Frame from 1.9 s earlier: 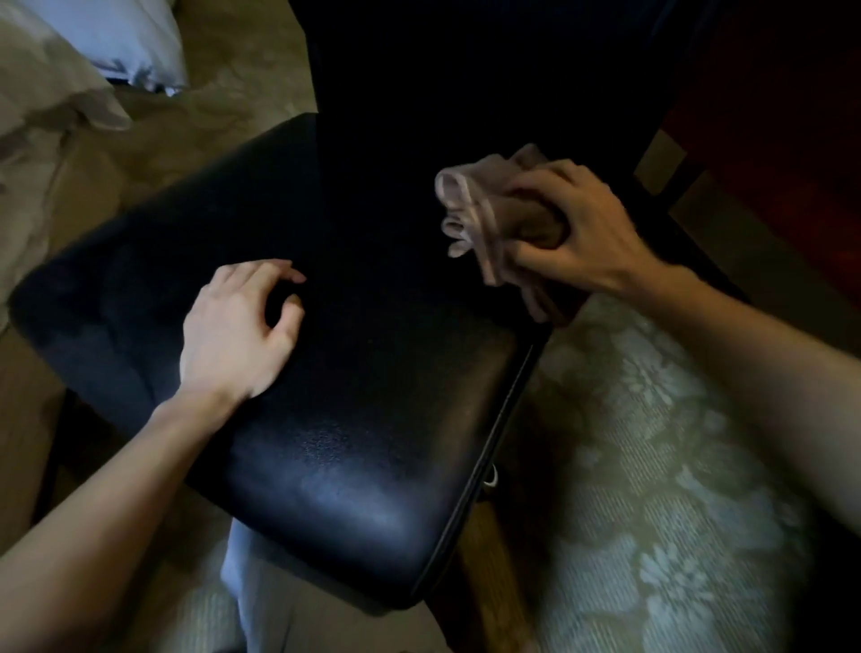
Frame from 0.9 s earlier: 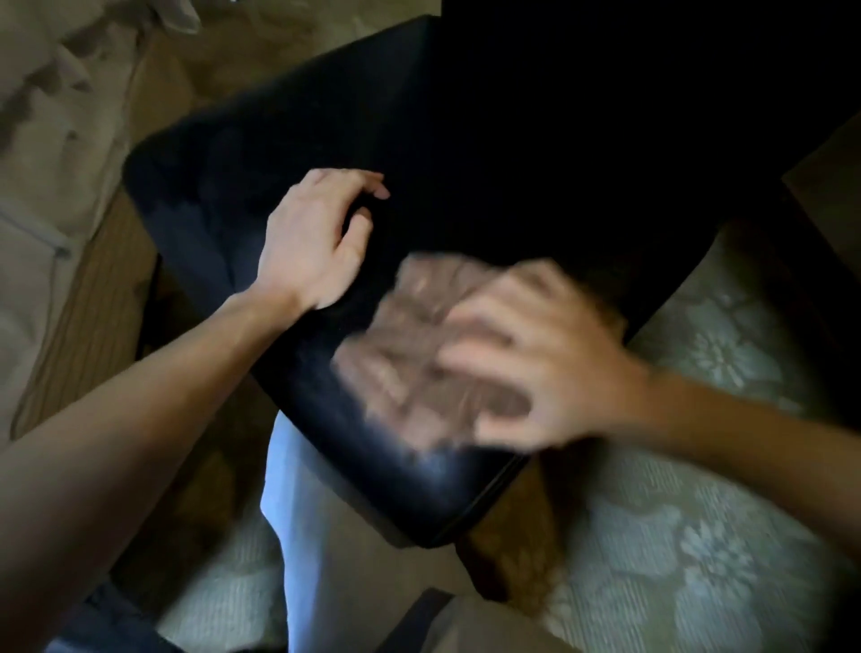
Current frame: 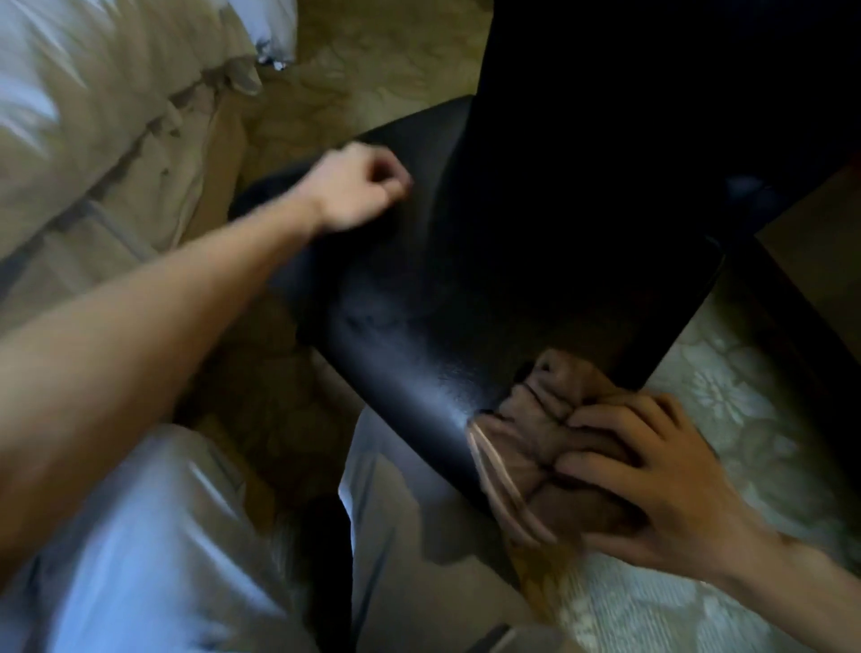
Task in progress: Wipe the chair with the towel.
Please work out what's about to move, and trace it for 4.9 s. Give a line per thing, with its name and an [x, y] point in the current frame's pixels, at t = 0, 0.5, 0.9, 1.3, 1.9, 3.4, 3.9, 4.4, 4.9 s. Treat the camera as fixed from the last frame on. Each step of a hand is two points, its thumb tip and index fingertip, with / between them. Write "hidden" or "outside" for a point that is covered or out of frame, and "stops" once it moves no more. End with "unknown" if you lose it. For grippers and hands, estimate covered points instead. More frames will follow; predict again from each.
brown towel: [545, 451] [459, 367] [370, 332] [311, 276] [556, 338] [787, 405] [499, 378] [650, 398] [400, 362]
black leather swivel chair: [538, 242] [535, 237] [505, 234] [520, 223] [548, 211] [670, 273] [621, 256] [610, 251] [598, 255]
left hand: [397, 190]/[406, 186] [303, 176]/[259, 186] [251, 198]/[262, 231] [185, 231]/[260, 260] [227, 229]/[241, 245] [422, 322]/[400, 315] [354, 301]/[362, 275] [322, 285]/[294, 261] [197, 265]/[304, 287]
right hand: [552, 516]/[546, 453] [426, 432]/[429, 371] [343, 384]/[348, 326] [252, 302]/[257, 260] [526, 356]/[549, 296] [776, 414]/[775, 396] [478, 422]/[444, 390] [674, 449]/[626, 410] [327, 432]/[319, 425]

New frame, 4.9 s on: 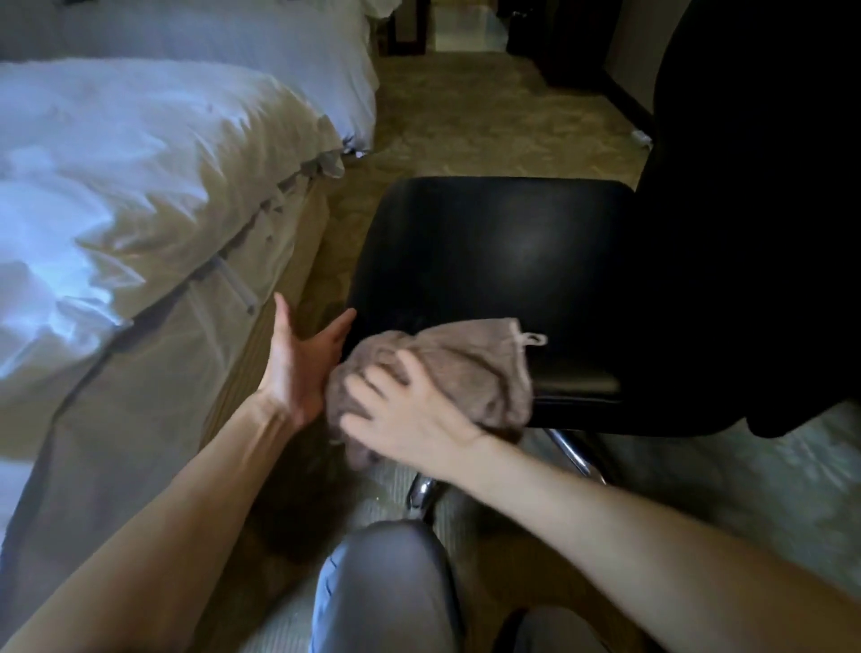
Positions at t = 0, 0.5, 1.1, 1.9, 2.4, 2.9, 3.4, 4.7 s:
brown towel: [437, 377] [465, 364] [742, 401] outside outside hidden [384, 22] [408, 383]
black leather swivel chair: [605, 283] [650, 275] [690, 267] [642, 287] outside outside [759, 18] [596, 138]
left hand: [288, 293]/[363, 315] [378, 261]/[379, 283] [466, 313]/[432, 290] [479, 365]/[470, 321] outside/[613, 15] unknown
right hand: [374, 432]/[368, 427] [460, 415]/[445, 370] [735, 444]/[735, 391] outside unknown

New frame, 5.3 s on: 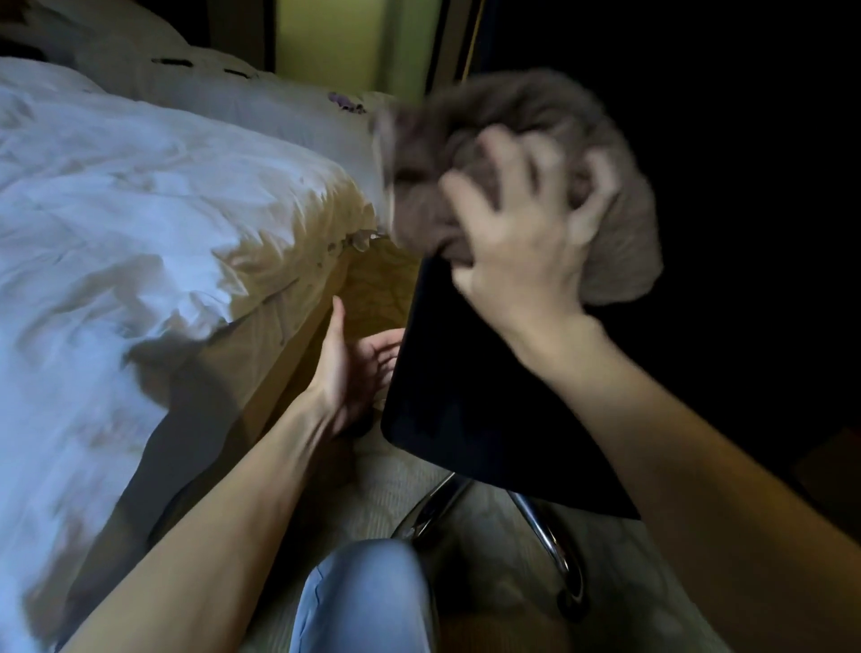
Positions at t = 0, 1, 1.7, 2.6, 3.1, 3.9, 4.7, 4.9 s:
brown towel: [511, 182] [578, 265] [483, 471] [529, 416] [549, 430] [669, 298] [733, 307] outside
black leather swivel chair: [619, 296] [605, 322] [602, 321] [633, 270] [633, 270] [683, 248] [681, 241] [686, 241]
left hand: [340, 296]/[420, 338] [378, 363]/[406, 405] [406, 300]/[389, 301] [436, 274]/[406, 278] [438, 286]/[389, 277] [553, 253]/[518, 174] [553, 248]/[549, 201] [595, 206]/[592, 170]
right hand: [474, 237]/[458, 184] [529, 294]/[565, 243] [492, 496]/[461, 468] [520, 435]/[500, 412] [536, 443]/[519, 431] [637, 315]/[640, 278] [723, 307]/[678, 279] outside

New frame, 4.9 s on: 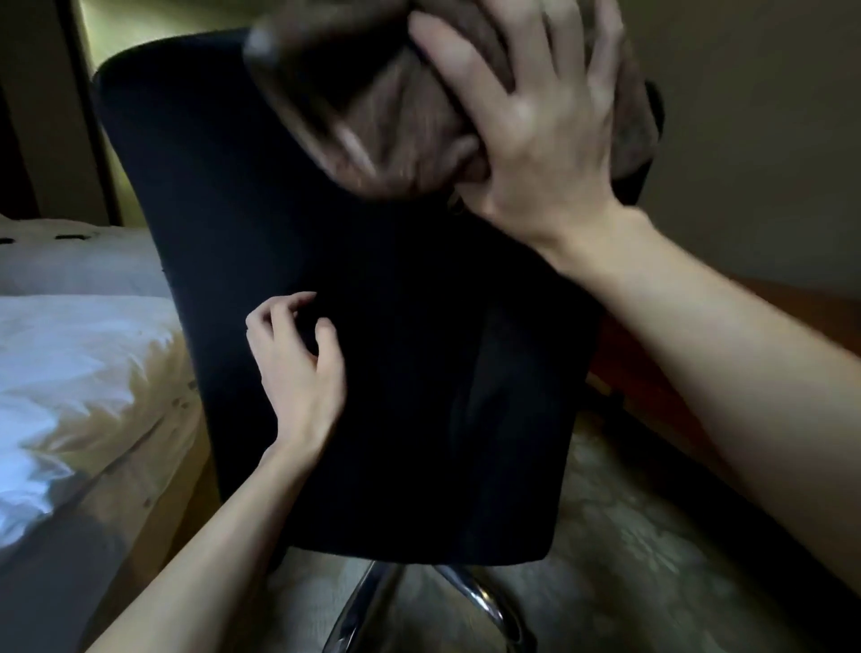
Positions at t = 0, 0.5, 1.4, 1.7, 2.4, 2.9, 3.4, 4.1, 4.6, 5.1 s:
brown towel: [437, 94] [454, 363] [469, 85] [473, 137] [446, 494] [487, 164] [464, 525] [495, 332] [485, 575] [495, 471]
black leather swivel chair: [397, 323] [399, 309] [386, 320] [379, 320] [388, 318] [378, 318] [380, 312] [387, 327] [401, 352] [404, 362]
left hand: [320, 320]/[313, 296] [330, 323]/[314, 292] [326, 315]/[299, 278] [332, 303]/[276, 275] [326, 301]/[266, 280] [349, 304]/[301, 269] [344, 315]/[296, 272] [348, 328]/[299, 277] [365, 355]/[314, 296] [381, 457]/[324, 419]
right hand: [452, 118]/[439, 21] [436, 389]/[431, 349] [483, 71]/[471, 2] [461, 156]/[457, 99] [449, 481]/[434, 473] [469, 195]/[477, 136] [456, 535]/[450, 526] [493, 323]/[495, 299] [487, 590]/[463, 565] [495, 474]/[496, 448]

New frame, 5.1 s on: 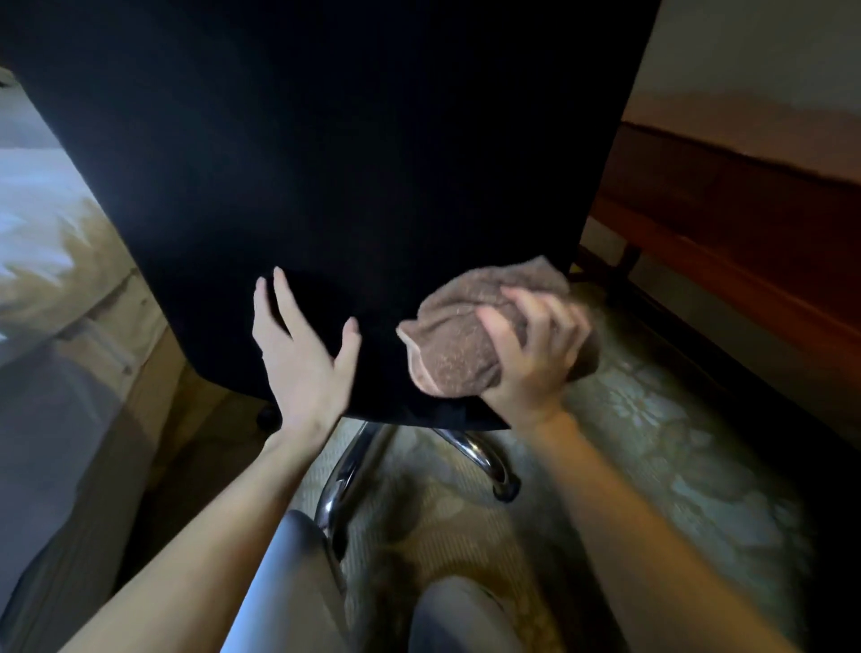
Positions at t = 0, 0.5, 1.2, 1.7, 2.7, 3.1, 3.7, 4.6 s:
brown towel: [482, 330] [446, 528] [401, 444] [409, 440] [444, 459] [368, 408] [170, 118] [311, 409]
black leather swivel chair: [370, 202] [366, 229] [366, 242] [373, 249] [349, 248] [327, 229] [319, 295] [307, 281]
left hand: [349, 318]/[275, 274] [342, 319]/[268, 276] [311, 324]/[258, 279] [319, 338]/[259, 301] [273, 321]/[228, 299] [249, 275]/[229, 259] [224, 288]/[230, 269] [159, 294]/[165, 275]
right hand: [481, 333]/[483, 304] [455, 529]/[447, 495] [376, 452]/[371, 450] [410, 434]/[402, 429] [440, 475]/[425, 471] [380, 386]/[375, 363] [168, 112]/[174, 40] [329, 402]/[304, 371]

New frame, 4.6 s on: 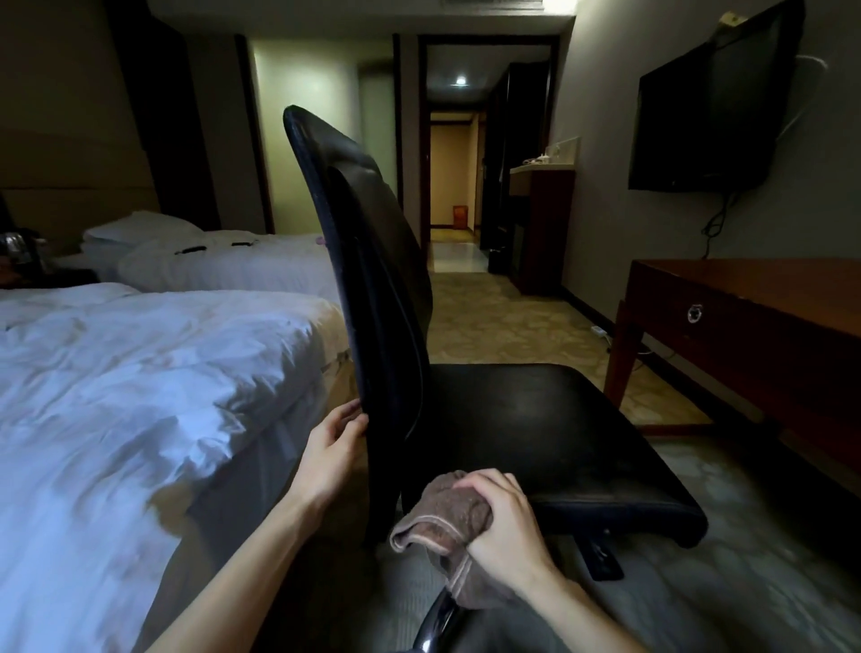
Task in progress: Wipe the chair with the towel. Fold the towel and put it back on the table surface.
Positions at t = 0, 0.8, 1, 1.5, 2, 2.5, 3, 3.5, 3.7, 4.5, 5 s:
brown towel: [451, 532] [605, 438] [636, 317] outside [510, 49] [495, 77] [421, 131] [376, 144] [382, 148] [499, 143] [609, 136]
black leather swivel chair: [444, 411] [413, 350] [413, 350] [413, 350] [413, 350] [413, 350] [405, 349] [416, 347] [423, 346] [534, 353] [600, 376]
left hand: [360, 418]/[363, 403] [473, 414]/[490, 416] [515, 293]/[530, 305] outside outside/[479, 14] [457, 77]/[464, 100] [385, 114]/[417, 156] [365, 130]/[376, 156] [375, 127]/[383, 149] [495, 116]/[499, 153] [610, 120]/[595, 157]
right hand: [466, 528]/[449, 495] [597, 432]/[592, 393] [617, 307]/[623, 276] outside [528, 2]/[517, 44] [498, 55]/[495, 69] [422, 119]/[435, 128] [314, 138]/[376, 163] [328, 145]/[386, 164] [447, 142]/[499, 160] [559, 136]/[601, 156]

